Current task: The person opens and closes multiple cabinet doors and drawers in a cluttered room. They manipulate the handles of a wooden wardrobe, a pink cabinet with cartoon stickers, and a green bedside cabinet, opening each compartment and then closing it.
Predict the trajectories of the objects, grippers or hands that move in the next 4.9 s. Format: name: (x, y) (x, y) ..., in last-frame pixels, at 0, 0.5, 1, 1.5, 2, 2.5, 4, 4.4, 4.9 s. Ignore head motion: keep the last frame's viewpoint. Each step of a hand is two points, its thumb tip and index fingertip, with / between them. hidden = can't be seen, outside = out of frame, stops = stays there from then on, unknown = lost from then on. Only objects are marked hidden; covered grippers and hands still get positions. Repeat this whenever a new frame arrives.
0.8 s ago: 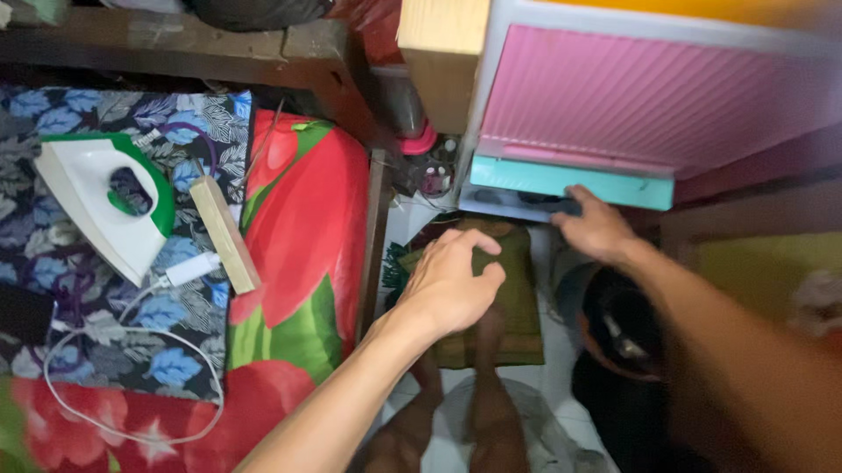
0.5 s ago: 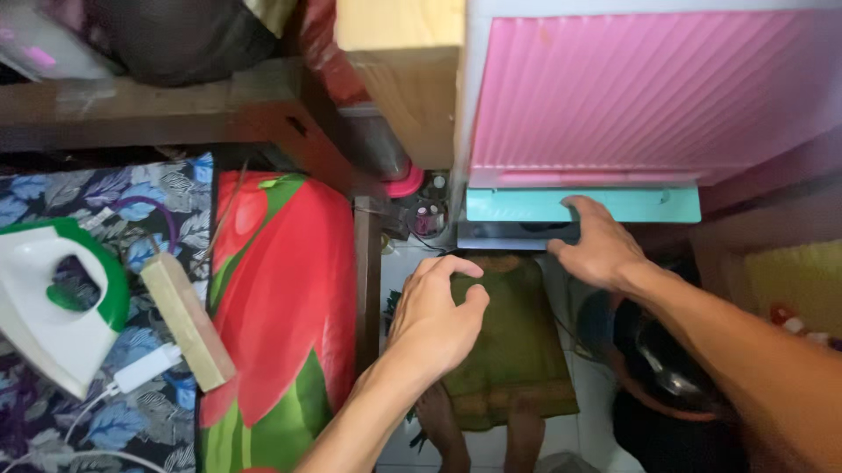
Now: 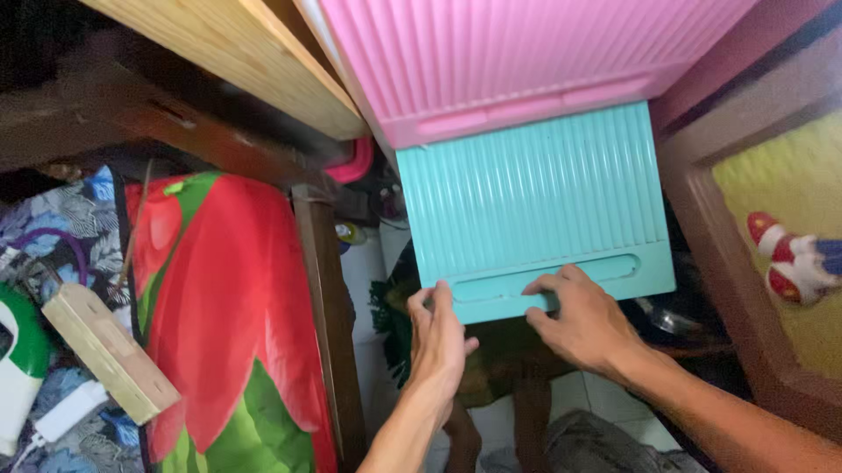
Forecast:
teal ribbed cabinet flap: (533, 210) (522, 175) (520, 129) stops
pale blue ribbed cabinet flap: (453, 208) (453, 208) (453, 208) (459, 218) (474, 229) (486, 254) (484, 207) (485, 200) (490, 195)
green woven prayer mat: (493, 357) (493, 357) (493, 357) (493, 357) (493, 357) (493, 357) (478, 315) (483, 310) (483, 305)
left hand: (435, 281)/(437, 292) (453, 269)/(439, 269) (442, 274)/(431, 272) (434, 273)/(426, 270) (443, 301)/(434, 295) (462, 329)/(453, 321) (492, 284)/(476, 272) (486, 267)/(471, 253) (478, 263)/(464, 241)
right hand: (526, 313)/(532, 297) (510, 279)/(511, 242) (477, 217)/(477, 212) (485, 203)/(486, 191) (488, 249)/(490, 208) (494, 306)/(500, 282) (483, 250)/(478, 231) stops

